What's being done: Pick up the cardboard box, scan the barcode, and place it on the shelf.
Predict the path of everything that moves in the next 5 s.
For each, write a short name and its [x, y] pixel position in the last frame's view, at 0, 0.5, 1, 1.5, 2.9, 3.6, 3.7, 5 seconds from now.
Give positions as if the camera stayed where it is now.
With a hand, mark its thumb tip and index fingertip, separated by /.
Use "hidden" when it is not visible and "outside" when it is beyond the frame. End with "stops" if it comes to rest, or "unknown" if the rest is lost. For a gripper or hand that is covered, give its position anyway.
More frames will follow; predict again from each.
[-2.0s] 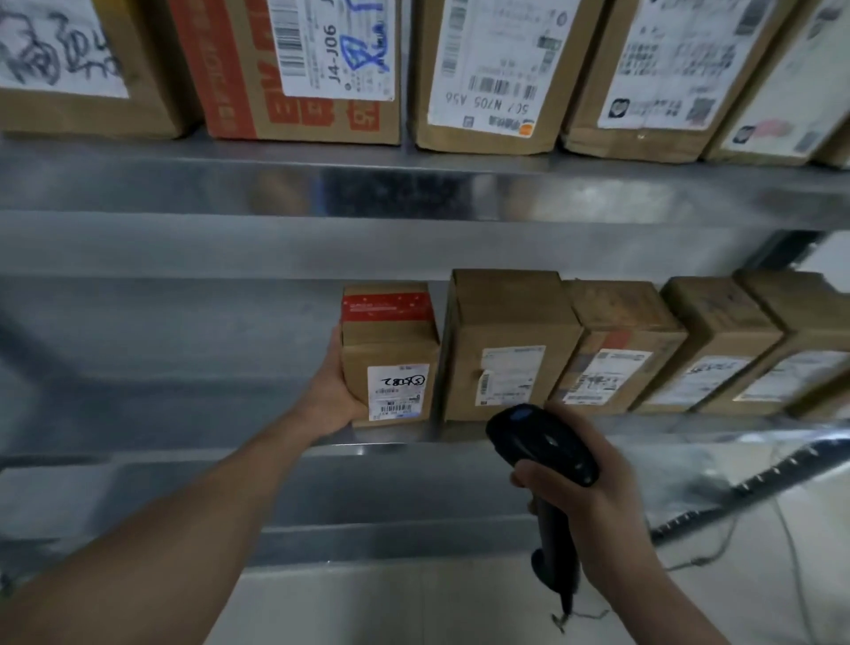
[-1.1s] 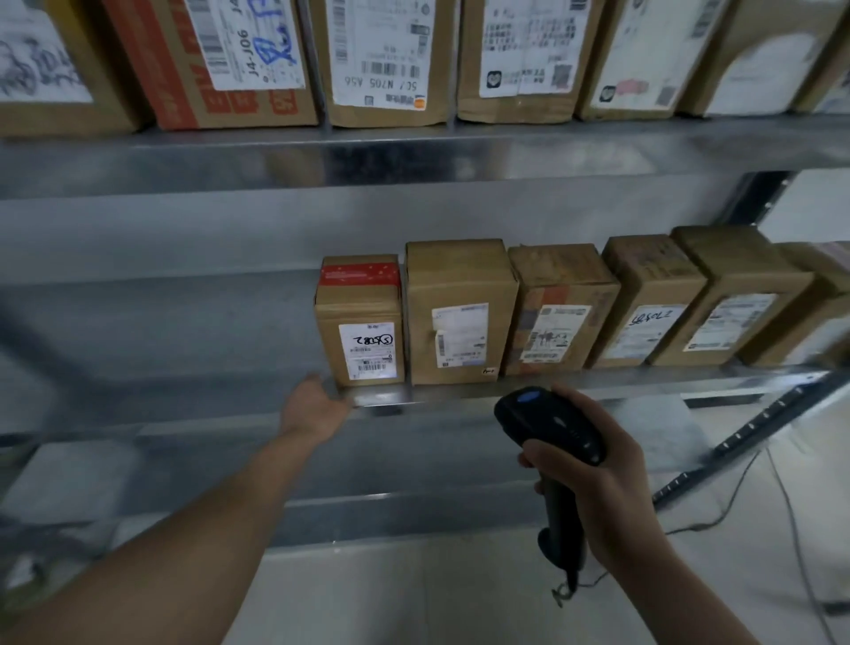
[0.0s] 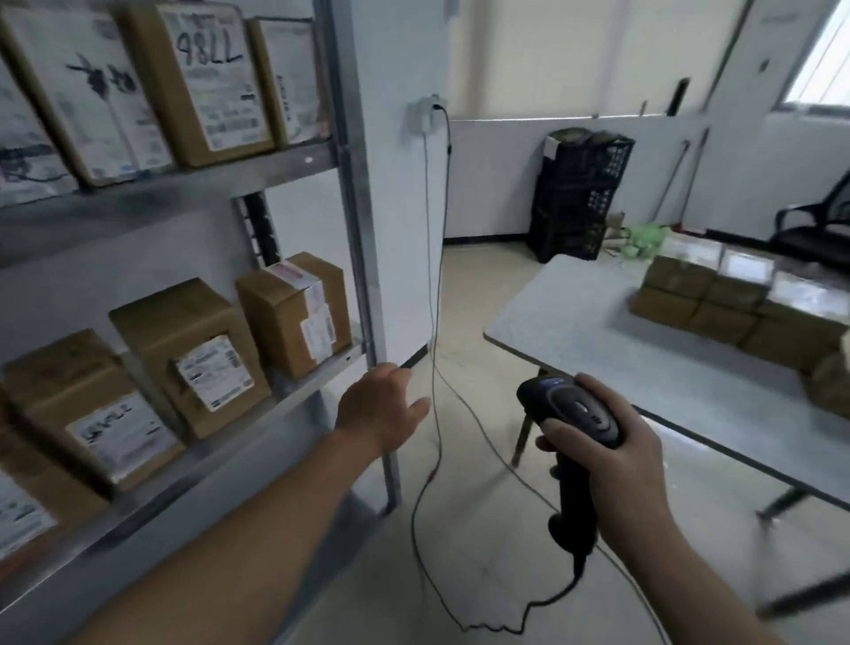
black handheld barcode scanner: [571, 426] [742, 372] [848, 312] outside [759, 241] [761, 243] [760, 243] [747, 252]
cardboard box with lettered clear tape and a thin red stripe: [683, 265] [683, 265] [683, 265] [683, 265] [689, 258] [688, 252] [685, 252] [640, 267]
left hand: [430, 393]/[408, 372] [591, 334]/[572, 322] [689, 292]/[666, 277] [727, 265]/[704, 257] [676, 257]/[671, 265] [666, 250]/[674, 247] [662, 249]/[668, 249] [624, 270]/[611, 267]
right hand: [538, 435]/[569, 378] [708, 363]/[754, 334] [823, 303]/outside outside [746, 231]/[766, 237] [748, 235]/[767, 238] [748, 235]/[768, 237] [728, 247]/[745, 238]

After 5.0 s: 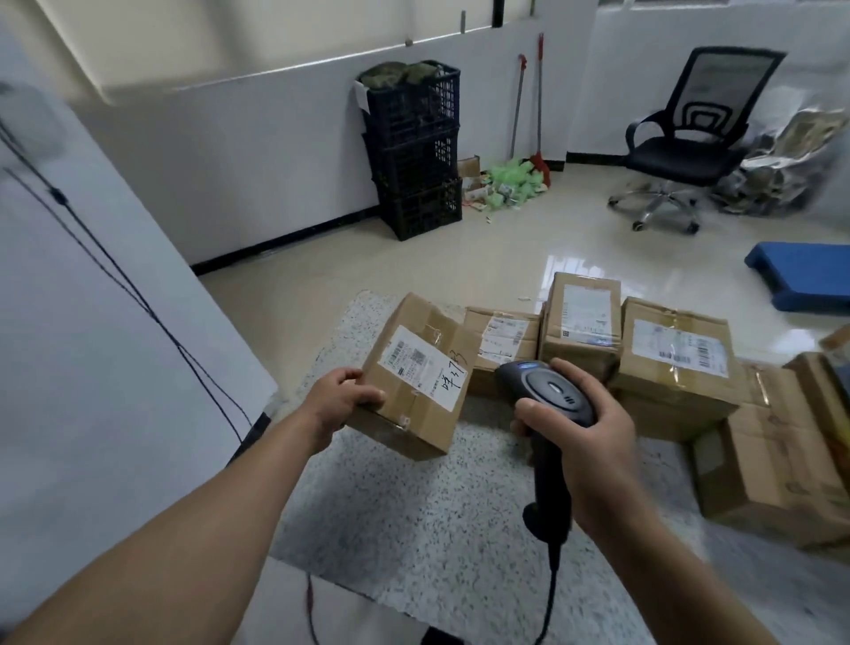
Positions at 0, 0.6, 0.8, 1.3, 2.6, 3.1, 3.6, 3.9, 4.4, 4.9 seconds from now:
black handheld barcode scanner: [547, 408] [570, 510] [554, 523] [521, 551] outside outside outside outside outside outside
cardboard box with lettered clear tape and a thin red stripe: [416, 376] [434, 490] [440, 496] [414, 497] [334, 526] [325, 546] [299, 561] [292, 563] [287, 570] [289, 575]
left hand: [383, 399]/[373, 380] [409, 530]/[380, 467] [423, 532]/[400, 466] [388, 516]/[404, 439] [270, 558]/[315, 440] [251, 589]/[304, 460] [224, 603]/[277, 467] [215, 605]/[268, 469] [214, 611]/[264, 475] [214, 611]/[261, 479]
right hand: [509, 410]/[543, 360] [538, 517]/[564, 449] [520, 535]/[552, 459] [480, 568]/[531, 471] outside/[490, 619] outside outside outside outside outside

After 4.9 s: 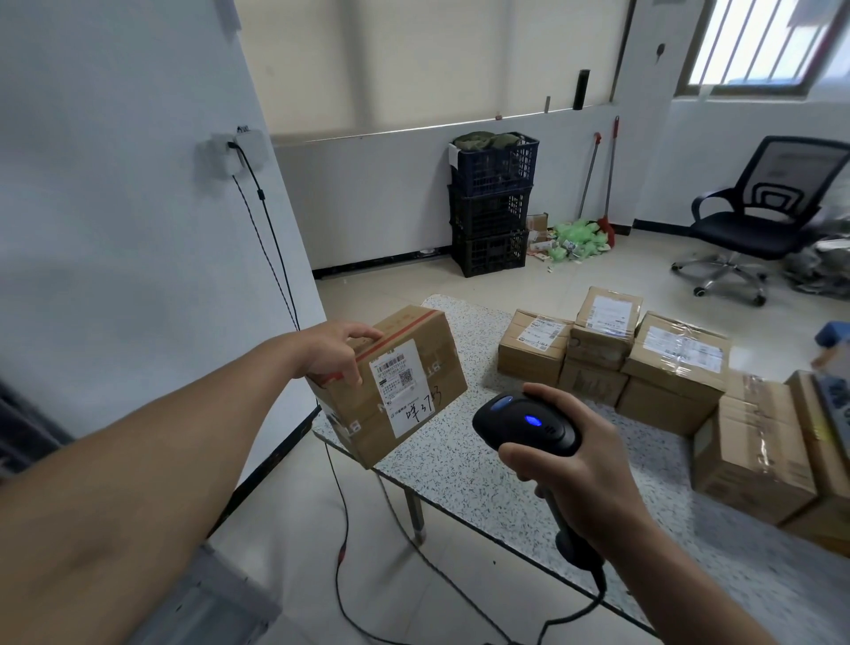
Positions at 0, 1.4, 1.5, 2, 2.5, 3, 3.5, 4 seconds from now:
black handheld barcode scanner: [531, 436] [514, 456] [504, 462] [341, 532] outside hidden hidden hidden
cardboard box with lettered clear tape and a thin red stripe: [393, 386] [370, 401] [365, 407] [248, 469] outside hidden hidden hidden
left hand: [358, 383]/[385, 335] [333, 404]/[356, 350] [324, 414]/[344, 356] [192, 548]/[177, 440] outside unknown
right hand: [503, 466]/[515, 390] [484, 491]/[499, 402] [473, 501]/[490, 405] [307, 578]/[326, 466] outside unknown

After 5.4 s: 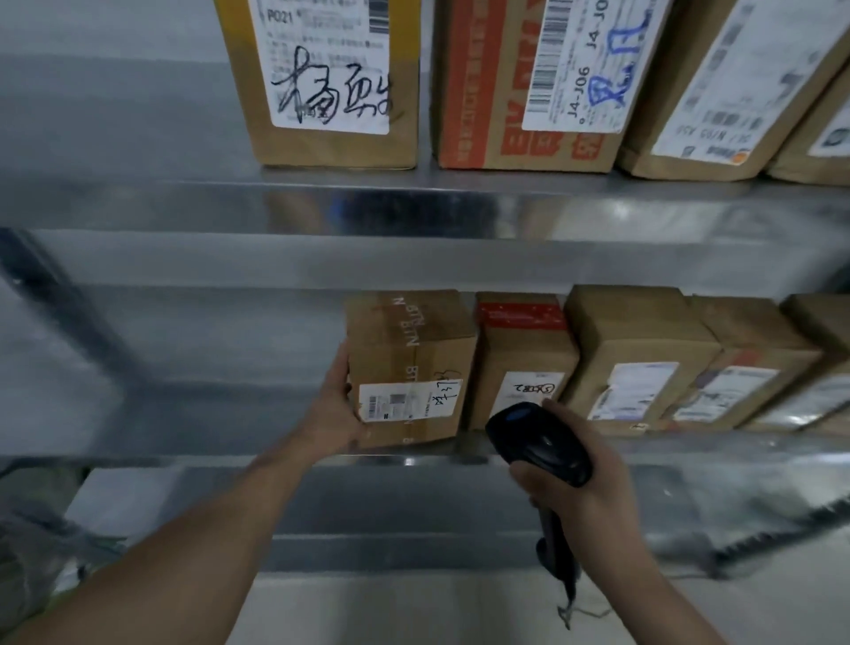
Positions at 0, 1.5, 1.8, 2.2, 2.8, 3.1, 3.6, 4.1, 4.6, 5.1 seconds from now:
black handheld barcode scanner: [543, 456] [660, 618] outside outside hidden hidden hidden hidden hidden hidden
left hand: [372, 433]/[367, 358] [389, 467]/[376, 451] [532, 538]/[490, 485] outside outside outside outside unknown
right hand: [505, 473]/[534, 407] [617, 633]/[654, 529] outside outside unknown

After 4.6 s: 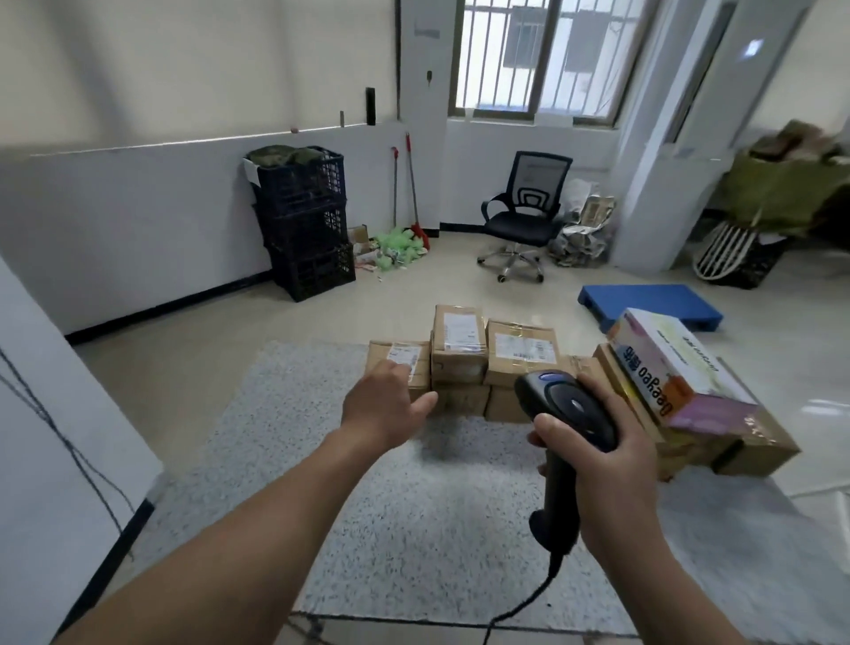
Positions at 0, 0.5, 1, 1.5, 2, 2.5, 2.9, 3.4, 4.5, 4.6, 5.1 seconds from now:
black handheld barcode scanner: [568, 424] [544, 350] [538, 341] [526, 347] [459, 379] [406, 413] [400, 424] [425, 430] [361, 424] [362, 426] [371, 443]
narrow cardboard box with a white label: [458, 343] [458, 343] [460, 335] [442, 344] [373, 397] [323, 482] [330, 491] [376, 495] [285, 398] [281, 395] [270, 395]
left hand: [435, 389]/[408, 372] [475, 341]/[446, 326] [497, 348]/[455, 331] [467, 364]/[438, 338] [397, 424]/[363, 393] [347, 515]/[307, 466] [334, 524]/[287, 467] [357, 526]/[365, 479] [247, 404]/[277, 363] [243, 401]/[274, 359] [223, 406]/[257, 359]
right hand: [538, 429]/[566, 377] [526, 348]/[549, 323] [523, 342]/[539, 322] [509, 345]/[526, 328] [440, 384]/[457, 355] [386, 418]/[407, 384] [380, 430]/[402, 395] [404, 433]/[427, 400] [336, 460]/[347, 393] [338, 463]/[348, 396] [345, 491]/[354, 405]

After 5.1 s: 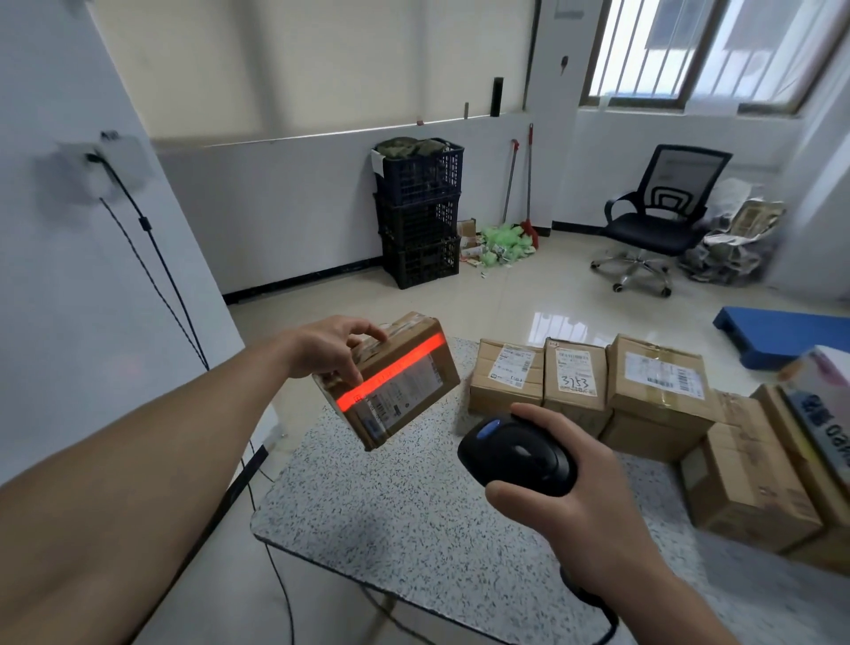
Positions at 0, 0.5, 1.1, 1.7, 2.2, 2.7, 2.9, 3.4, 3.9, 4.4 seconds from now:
black handheld barcode scanner: [521, 461] [576, 496] [558, 629] outside hidden hidden hidden hidden hidden hidden
narrow cardboard box with a white label: [393, 380] [397, 387] [319, 448] outside hidden hidden hidden hidden hidden hidden
left hand: [355, 385]/[388, 345] [357, 408]/[366, 342] [289, 543]/[234, 429] outside unknown
right hand: [490, 508]/[503, 416] [548, 552]/[542, 420] outside/[506, 538] unknown

